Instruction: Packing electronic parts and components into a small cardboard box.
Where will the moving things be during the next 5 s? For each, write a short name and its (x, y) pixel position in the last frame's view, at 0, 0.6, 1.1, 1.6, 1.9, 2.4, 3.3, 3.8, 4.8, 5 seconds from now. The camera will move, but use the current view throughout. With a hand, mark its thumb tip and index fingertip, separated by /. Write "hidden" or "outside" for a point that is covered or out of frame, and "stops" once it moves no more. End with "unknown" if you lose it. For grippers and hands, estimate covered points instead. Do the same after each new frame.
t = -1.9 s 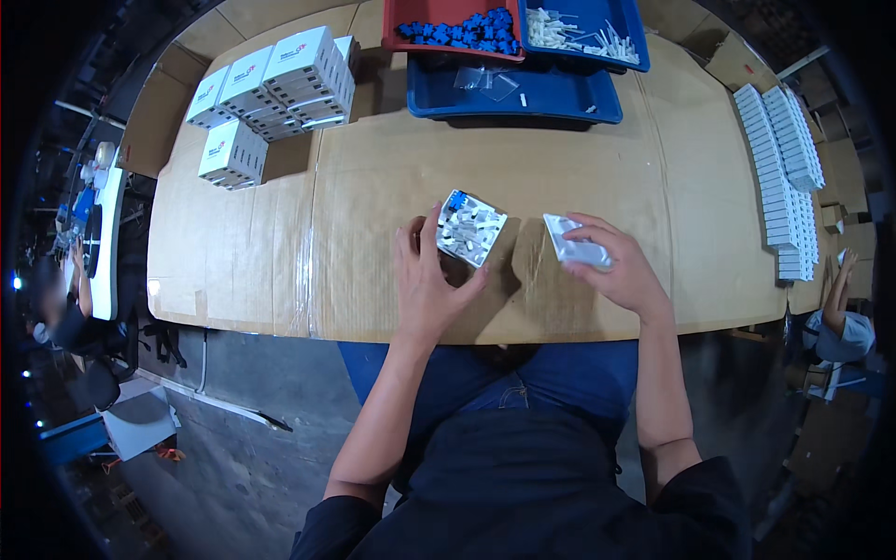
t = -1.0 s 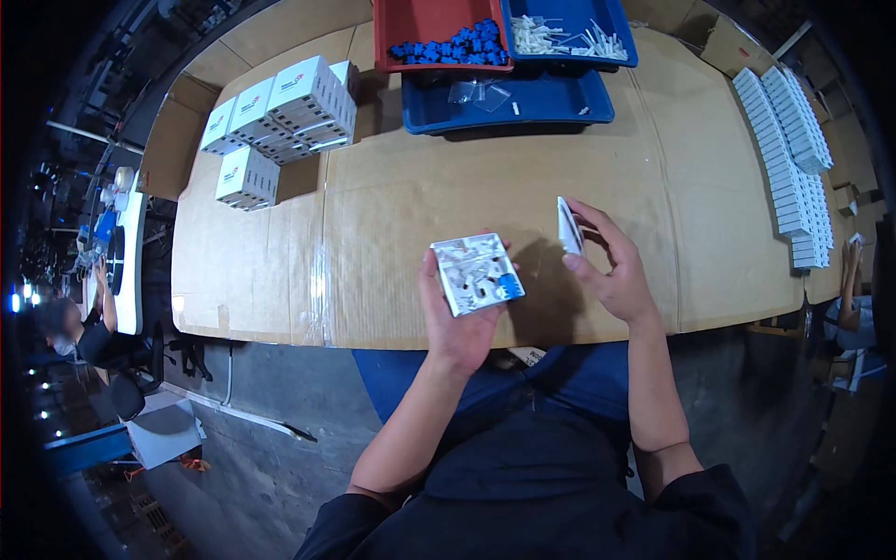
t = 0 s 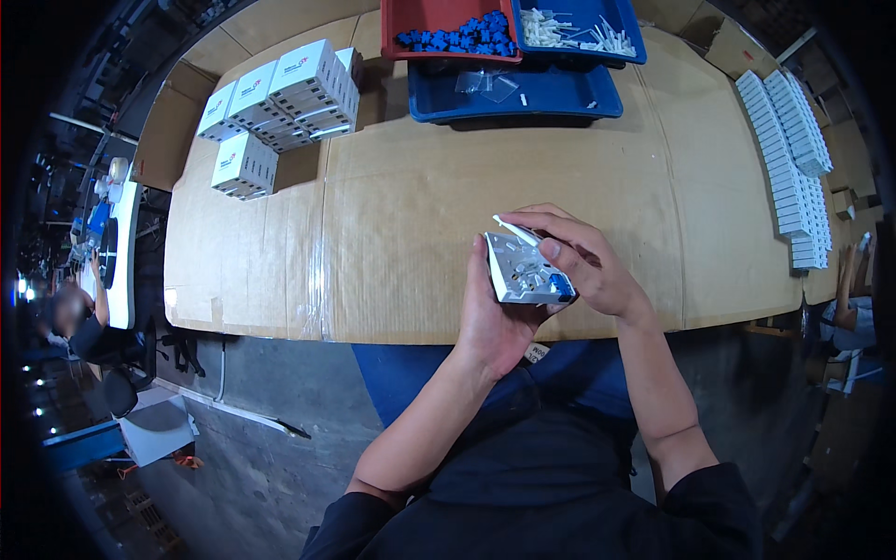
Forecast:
white plastic case lid with logo: (529, 238) (527, 249) (529, 249) (529, 245) (529, 246) (528, 239) (524, 262) stops
left hand: (476, 241)/(535, 233) (481, 237)/(536, 230) (491, 236)/(544, 238) (496, 233)/(546, 236) (497, 235)/(547, 241) (489, 241)/(538, 240) (488, 248)/(536, 246) (491, 249)/(537, 250) (491, 244)/(537, 247) (493, 240)/(540, 246)
right hand: (540, 248)/(511, 224) (530, 251)/(505, 232) (533, 247)/(509, 238) (528, 239)/(510, 240) (526, 244)/(509, 244) (536, 237)/(512, 232) (521, 258)/(503, 251) (520, 251)/(501, 250) (523, 257)/(505, 244) (526, 248)/(509, 243)

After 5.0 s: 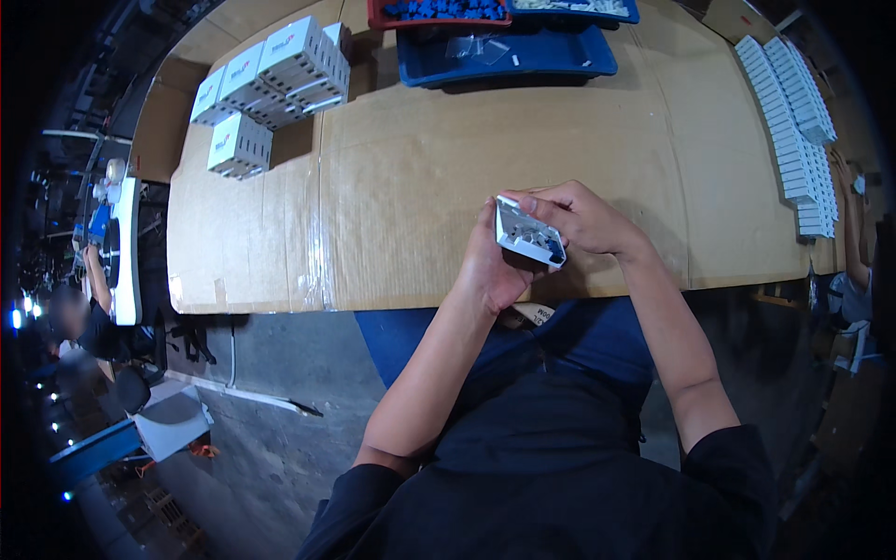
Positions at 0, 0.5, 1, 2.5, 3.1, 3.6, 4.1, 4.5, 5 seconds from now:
white plastic case base with blue connector: (529, 238) (517, 228) (507, 231) (536, 214) (542, 204) (532, 216) (537, 227) (553, 210) (527, 231)
white plastic case lid with logo: (522, 211) (523, 205) (520, 214) (541, 227) (543, 223) (533, 233) (538, 242) (551, 227) (530, 242)
left hand: (491, 199)/(539, 203) (491, 192)/(535, 199) (496, 198)/(538, 208) (545, 230)/(534, 192) (531, 228)/(493, 163) (532, 238)/(519, 194) (532, 256)/(523, 215) (540, 247)/(519, 197) (528, 253)/(524, 221)
right hand: (523, 203)/(506, 201) (506, 195)/(501, 214) (489, 199)/(502, 221) (566, 226)/(562, 183) (557, 220)/(562, 186) (551, 242)/(549, 208) (552, 261)/(552, 218) (575, 234)/(573, 194) (541, 249)/(539, 209)

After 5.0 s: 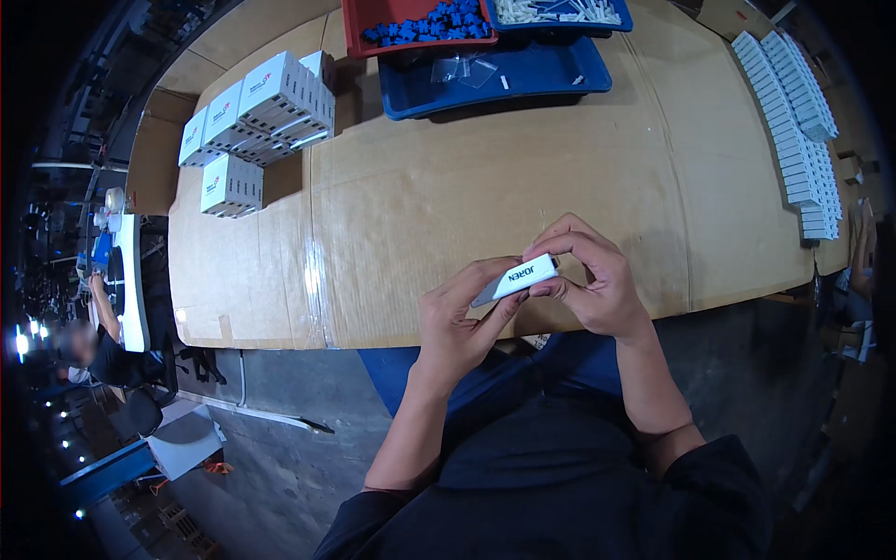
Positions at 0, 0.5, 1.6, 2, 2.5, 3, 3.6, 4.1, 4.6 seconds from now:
white plastic case base with blue connector: (518, 276) (519, 247) (526, 279) (529, 266) (524, 283) (518, 298) (519, 302) (523, 299) (536, 255)
white plastic case lid with logo: (521, 287) (519, 264) (526, 295) (530, 281) (524, 296) (519, 316) (519, 318) (523, 317) (530, 274)
left hand: (520, 296)/(515, 264) (500, 282)/(476, 237) (519, 312)/(508, 267) (514, 297)/(500, 252) (517, 307)/(514, 271) (517, 332)/(503, 284) (517, 336)/(504, 288) (518, 330)/(512, 289) (516, 310)/(490, 248)
right hand: (531, 295)/(529, 254) (554, 266)/(547, 222) (543, 307)/(546, 264) (547, 298)/(549, 255) (528, 308)/(534, 268) (538, 324)/(541, 282) (542, 322)/(542, 282) (544, 326)/(543, 281) (571, 271)/(572, 232)

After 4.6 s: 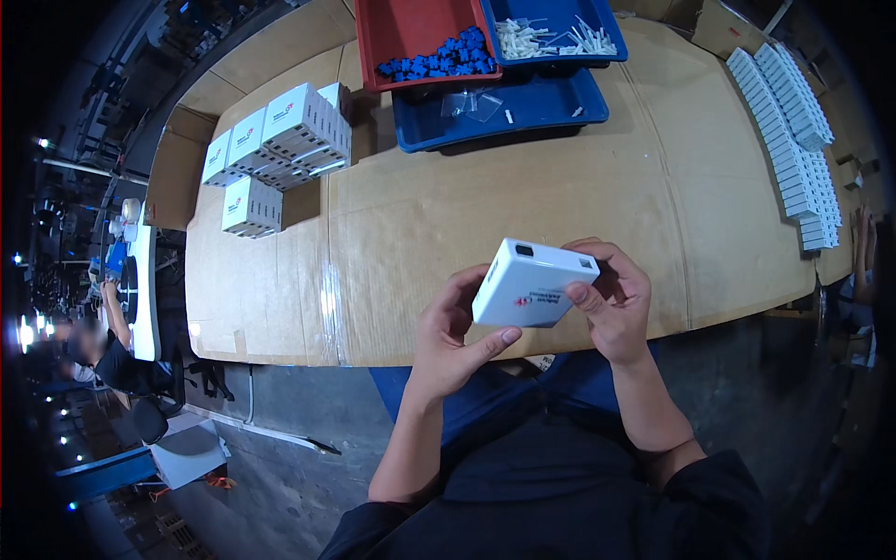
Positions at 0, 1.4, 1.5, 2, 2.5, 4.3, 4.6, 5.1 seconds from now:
white plastic case base with blue connector: (536, 274) (657, 275) (697, 263) (822, 213) (841, 174) hidden hidden hidden
white plastic case lid with logo: (531, 293) (660, 279) (699, 267) (822, 218) (841, 176) hidden hidden hidden
left hand: (518, 326)/(495, 269) (566, 344)/(563, 302) (568, 341)/(570, 305) (627, 320)/(636, 296) (635, 324)/(639, 293) (490, 304)/(473, 280) (502, 308)/(487, 291) (501, 303)/(488, 288)
right hand: (568, 288)/(569, 253) (656, 274)/(656, 242) (709, 255)/(697, 234) (810, 205)/(839, 210) (838, 162)/(850, 181) (355, 45)/(354, 41) (273, 112)/(289, 102) (275, 135)/(290, 122)

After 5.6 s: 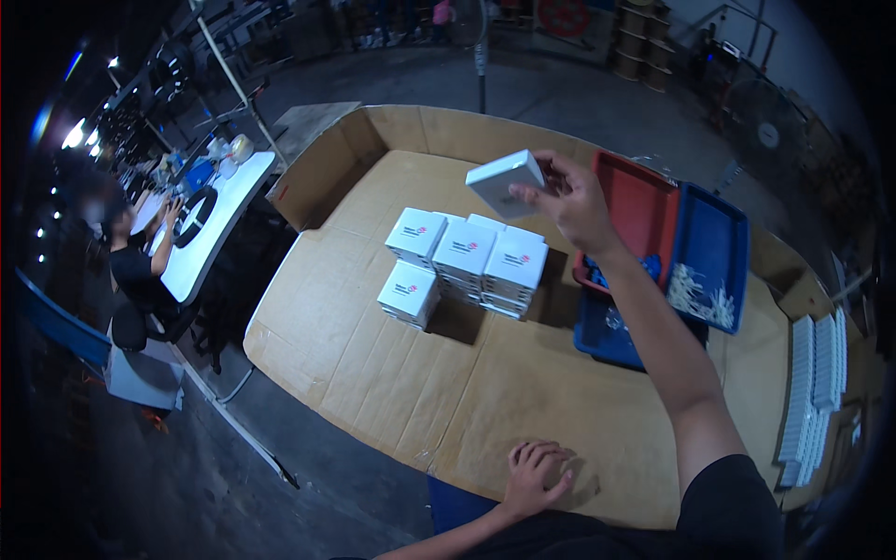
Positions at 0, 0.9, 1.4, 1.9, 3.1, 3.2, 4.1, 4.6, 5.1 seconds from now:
white plastic case with logo lid: (505, 185) (616, 478) (623, 485) (615, 484) (599, 484) (599, 487) (613, 495) (611, 502) (603, 505)
left hand: (569, 471)/(565, 455) (594, 456)/(606, 459) (603, 459)/(612, 460) (597, 457)/(606, 460) (587, 476)/(579, 437) (585, 482)/(583, 443) (604, 507)/(593, 446) (608, 516)/(599, 453) (588, 517)/(587, 460)
right hand: (514, 194)/(518, 168) (598, 492)/(617, 446) (597, 494)/(619, 453) (598, 497)/(612, 456) (586, 495)/(594, 466) (586, 497)/(594, 470) (621, 483)/(602, 462) (597, 488)/(596, 461) (596, 496)/(590, 470)

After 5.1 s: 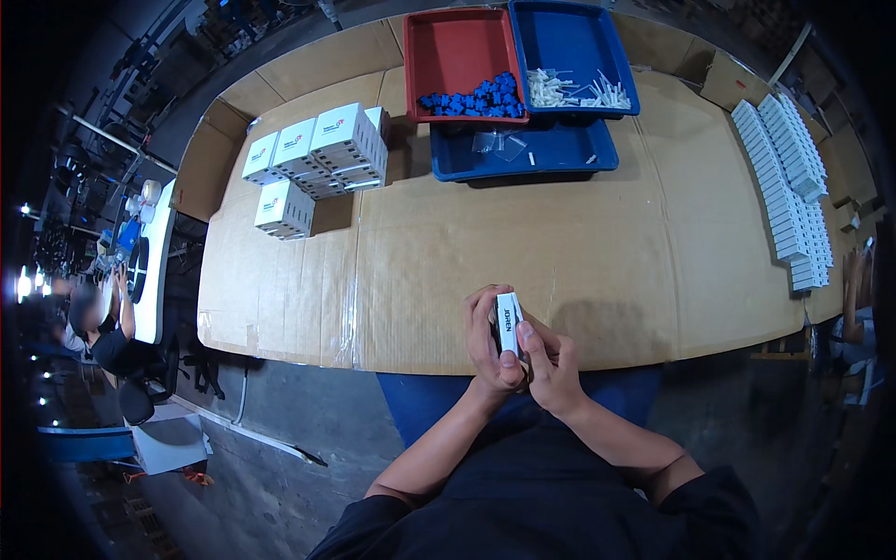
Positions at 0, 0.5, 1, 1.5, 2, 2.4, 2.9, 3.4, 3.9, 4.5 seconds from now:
white plastic case with logo lid: (510, 325) (501, 300) (528, 327) (527, 325) (510, 303) (501, 301) (500, 308) (500, 313) (521, 310) (506, 308)
left hand: (513, 353)/(493, 286) (514, 337)/(476, 265) (496, 305)/(543, 297) (499, 304)/(544, 300) (503, 303)/(494, 272) (490, 296)/(516, 291) (494, 301)/(522, 313) (488, 308)/(515, 310) (543, 345)/(484, 265) (496, 334)/(491, 270)
right hand: (522, 327)/(510, 301) (518, 331)/(511, 284) (519, 369)/(521, 293) (521, 367)/(525, 296) (543, 316)/(533, 272) (524, 331)/(524, 294) (526, 327)/(523, 300) (526, 333)/(521, 306) (530, 316)/(521, 293) (516, 349)/(520, 299)

